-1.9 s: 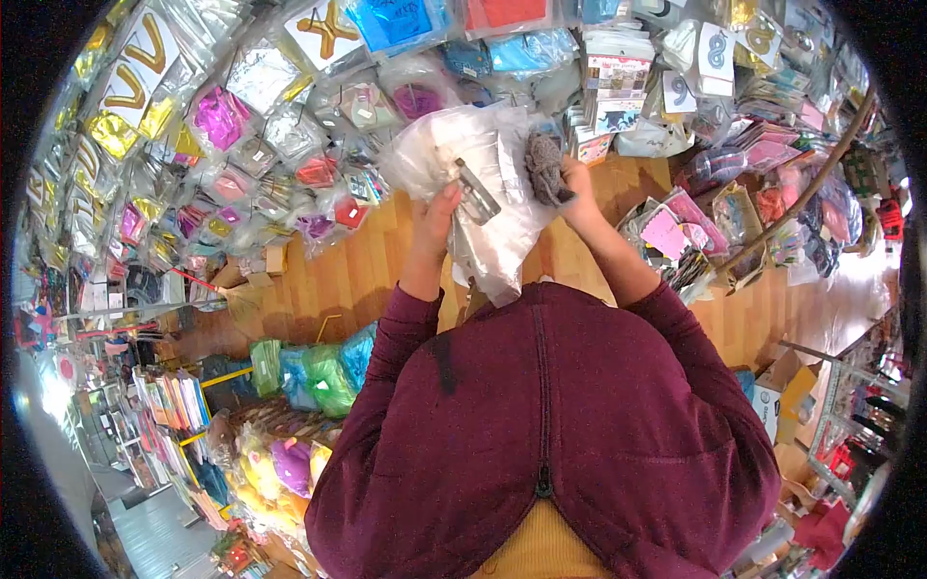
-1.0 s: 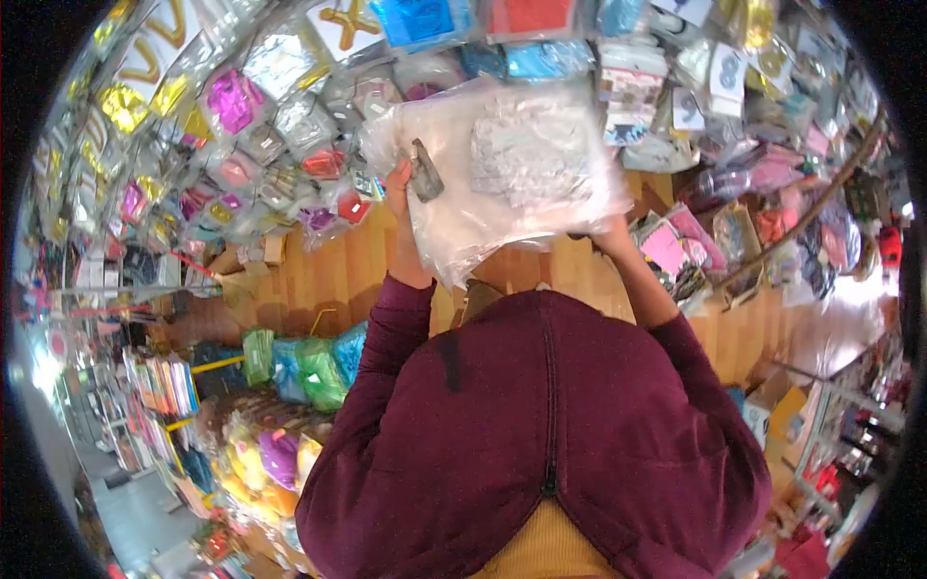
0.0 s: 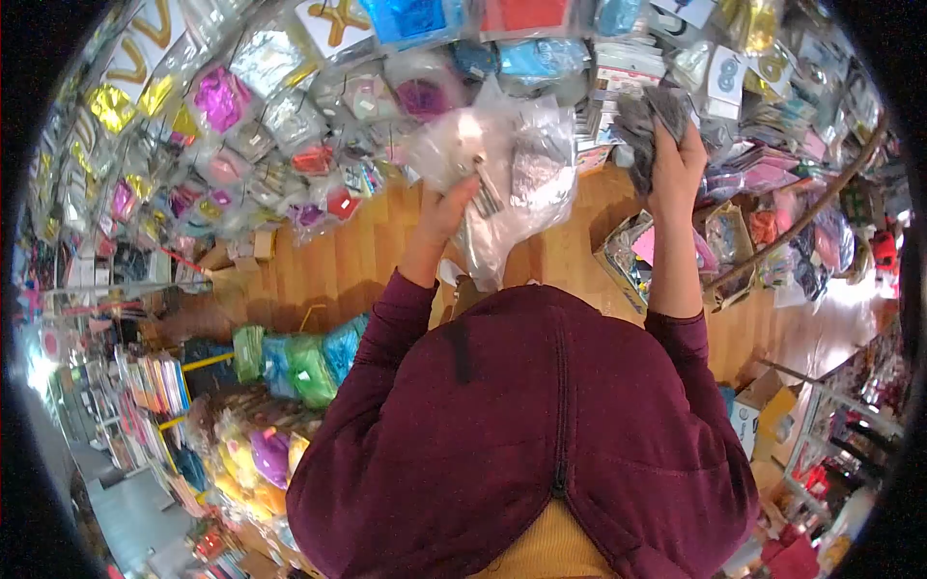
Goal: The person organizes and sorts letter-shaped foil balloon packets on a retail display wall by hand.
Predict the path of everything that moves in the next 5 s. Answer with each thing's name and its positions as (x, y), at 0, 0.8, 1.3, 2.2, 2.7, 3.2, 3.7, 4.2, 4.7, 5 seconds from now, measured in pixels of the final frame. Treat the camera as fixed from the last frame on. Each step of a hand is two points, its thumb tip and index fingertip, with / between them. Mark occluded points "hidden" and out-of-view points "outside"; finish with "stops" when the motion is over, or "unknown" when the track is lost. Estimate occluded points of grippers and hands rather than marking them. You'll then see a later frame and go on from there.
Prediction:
bundle of silver letter R balloon packets on a hook: (503, 174) (495, 190) (487, 209) (520, 181) (495, 172) (515, 194) (471, 172) (446, 169) (441, 175) (447, 187)
gray cleaning cloth: (649, 127) (670, 124) (654, 140) (625, 168) (539, 216) (619, 127) (512, 182) (467, 136) (504, 143) (560, 110)
left hand: (469, 182)/(472, 166) (430, 186)/(455, 164) (417, 197)/(438, 175) (468, 186)/(461, 165) (448, 150)/(484, 145) (485, 177)/(491, 172) (451, 158)/(463, 150) (415, 133)/(439, 136) (415, 157)/(428, 163) (421, 160)/(437, 161)
right hand: (654, 120)/(654, 103) (688, 102)/(685, 92) (549, 205)/(545, 183) (601, 179)/(598, 170) (547, 259)/(539, 240) (605, 120)/(609, 106) (507, 212)/(514, 185) (470, 164)/(480, 124) (486, 140)/(493, 132) (569, 92)/(574, 87)

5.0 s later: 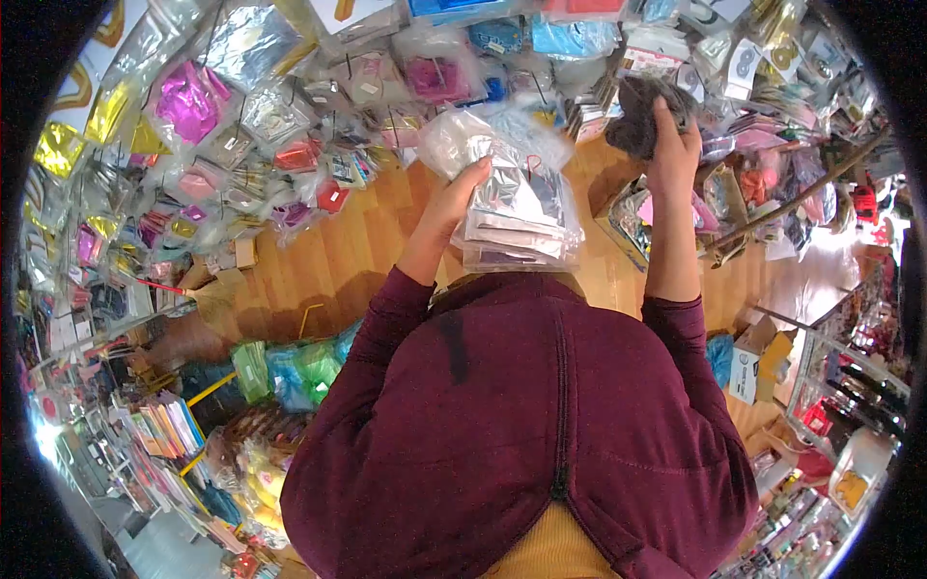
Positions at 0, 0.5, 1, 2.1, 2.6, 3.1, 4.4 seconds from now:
bundle of silver letter R balloon packets on a hook: (510, 188) (506, 174) (512, 179) (497, 137) (485, 161) (526, 181) (533, 177)
gray cleaning cloth: (643, 116) (552, 190) (611, 185) (532, 187) (522, 184) (542, 117) hidden
left hand: (481, 159)/(490, 157) (493, 150)/(515, 150) (475, 132)/(500, 139) (474, 126)/(485, 130) (459, 121)/(492, 130) (505, 143)/(520, 138) (489, 147)/(509, 147)
right hand: (658, 100)/(655, 92) (560, 236)/(551, 207) (603, 209)/(612, 187) (522, 239)/(521, 198) (525, 226)/(528, 190) (533, 156)/(535, 142) (560, 152)/(548, 145)

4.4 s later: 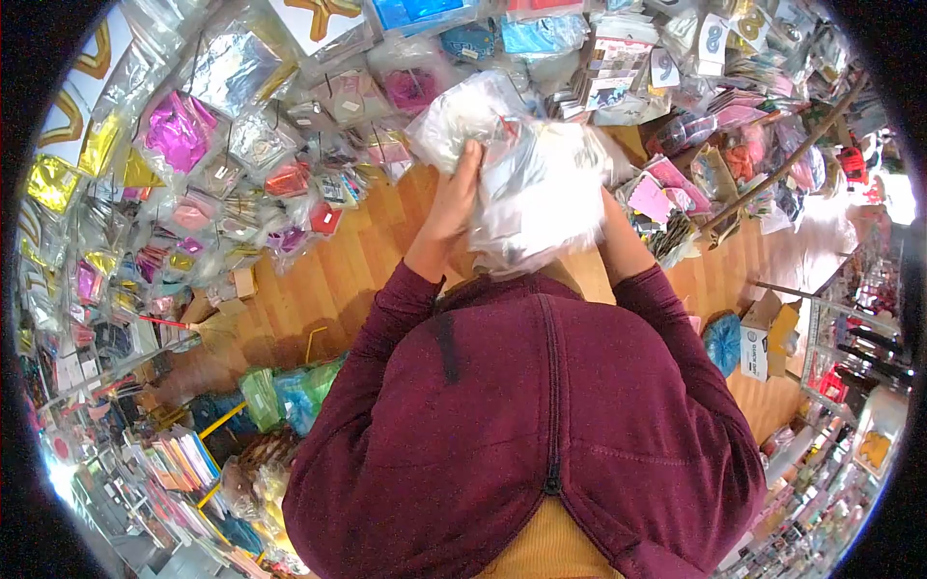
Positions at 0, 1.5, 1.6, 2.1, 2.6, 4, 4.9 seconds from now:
bundle of silver letter R balloon packets on a hook: (519, 174) (491, 169) (491, 169) (446, 170) hidden hidden hidden
gray cleaning cloth: hidden (612, 56) (604, 53) (514, 124) (463, 170) (473, 159) (470, 222)
left hand: (470, 146)/(490, 145) (458, 140)/(454, 121) (454, 142)/(449, 123) (450, 155)/(448, 136) unknown
right hand: (543, 148)/(531, 143) (582, 76)/(577, 71) (573, 75)/(570, 66) (503, 205)/(513, 120) (488, 228)/(458, 199) (478, 235)/(469, 174) (497, 284)/(472, 246)

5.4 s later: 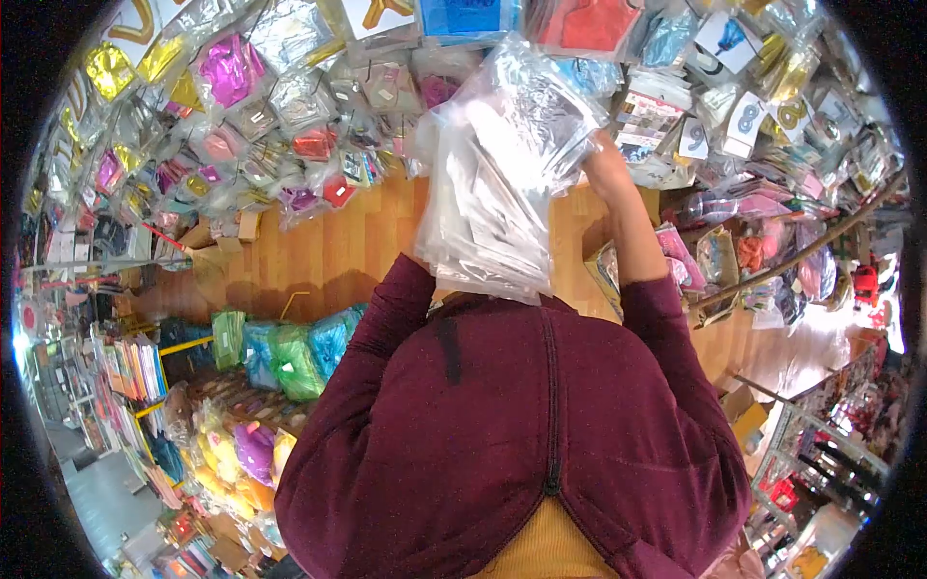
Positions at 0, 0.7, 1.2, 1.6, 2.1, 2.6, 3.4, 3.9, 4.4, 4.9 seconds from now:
bundle of silver letter R balloon packets on a hook: (495, 174) (564, 194) (438, 162) (466, 165) (488, 163) (507, 170) (537, 161) (503, 169) (508, 211) (485, 187)
gray cleaning cloth: (493, 158) (566, 96) (519, 179) (539, 135) (541, 151) (554, 136) (570, 150) (580, 158) (582, 191) (596, 188)
right hand: (577, 127)/(571, 116) (568, 137)/(552, 149) (529, 185)/(510, 184) (599, 138)/(574, 99) (555, 162)/(538, 139) (565, 145)/(567, 114) (549, 128)/(533, 117) (600, 126)/(582, 124) (592, 155)/(582, 163) (605, 172)/(604, 174)

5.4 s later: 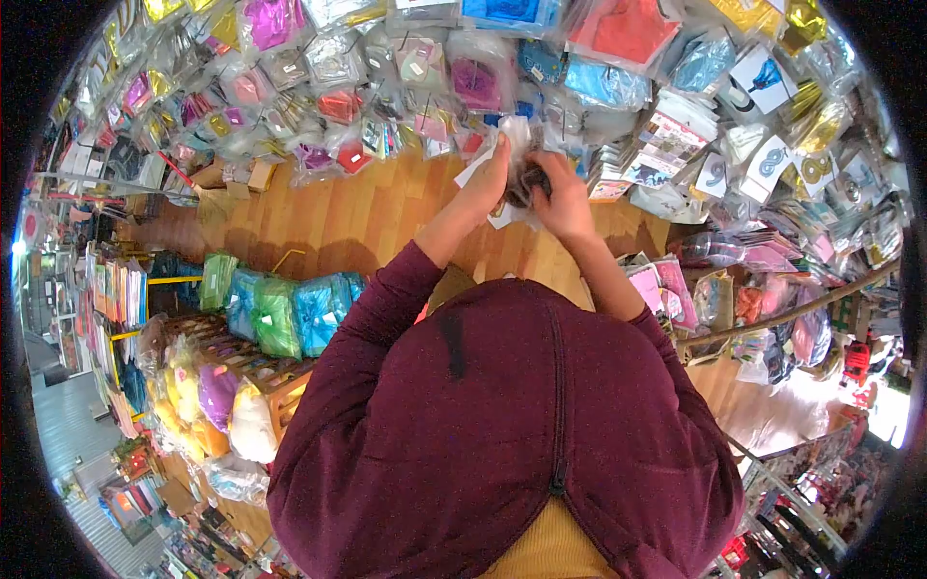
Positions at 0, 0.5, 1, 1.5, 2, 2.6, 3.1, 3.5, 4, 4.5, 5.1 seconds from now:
bundle of silver letter R balloon packets on a hook: (507, 166) (564, 182) (541, 154) (514, 150) (543, 170) (608, 92) (644, 78) (643, 28) outside hidden hidden
gray cleaning cloth: (532, 179) (608, 176) (633, 188) (631, 179) (586, 193) (638, 175) (703, 154) (770, 136) (730, 210) (697, 228) (693, 210)
left hand: (498, 135)/(523, 171) (523, 142)/(552, 180) (508, 111)/(526, 145) (496, 129)/(498, 94) (545, 133)/(528, 145) (429, 21)/outside (637, 54)/(658, 37) outside unknown
right hand: (542, 187)/(535, 157) (611, 175)/(609, 160) (652, 166)/(648, 167) (642, 157)/(643, 153) (569, 177)/(570, 158) (647, 108)/(642, 84) (703, 93)/(695, 55) (777, 110)/(777, 83) (757, 189)/(754, 187) (725, 207)/(721, 210) (719, 200)/(712, 205)

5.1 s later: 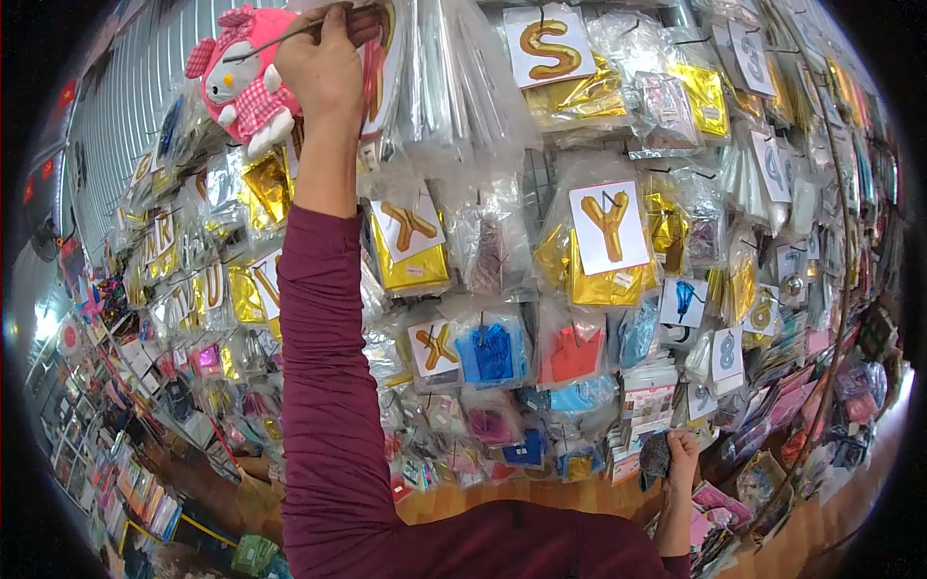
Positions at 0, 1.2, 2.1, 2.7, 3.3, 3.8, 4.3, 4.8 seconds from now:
bundle of silver letter R balloon packets on a hook: (435, 80) (504, 55) (497, 64) (501, 69) (491, 82) stops
gray cleaning cloth: (656, 453) (681, 405) (673, 407) (667, 411) (664, 411) (637, 410) (642, 417) (679, 415)
left hand: (338, 11)/(351, 6) (429, 4)/(426, 11) (442, 10)/(433, 16) (453, 31)/(447, 31) (391, 52)/(391, 44) (399, 75)/(401, 64) (532, 25)/(517, 33) (545, 8)/(524, 28)
right hand: (673, 433)/(669, 440) (690, 386)/(689, 393) (683, 386)/(682, 392) (675, 391)/(674, 397) (671, 391)/(671, 397) (643, 389)/(643, 396) (647, 398)/(648, 406) (686, 397)/(687, 404)

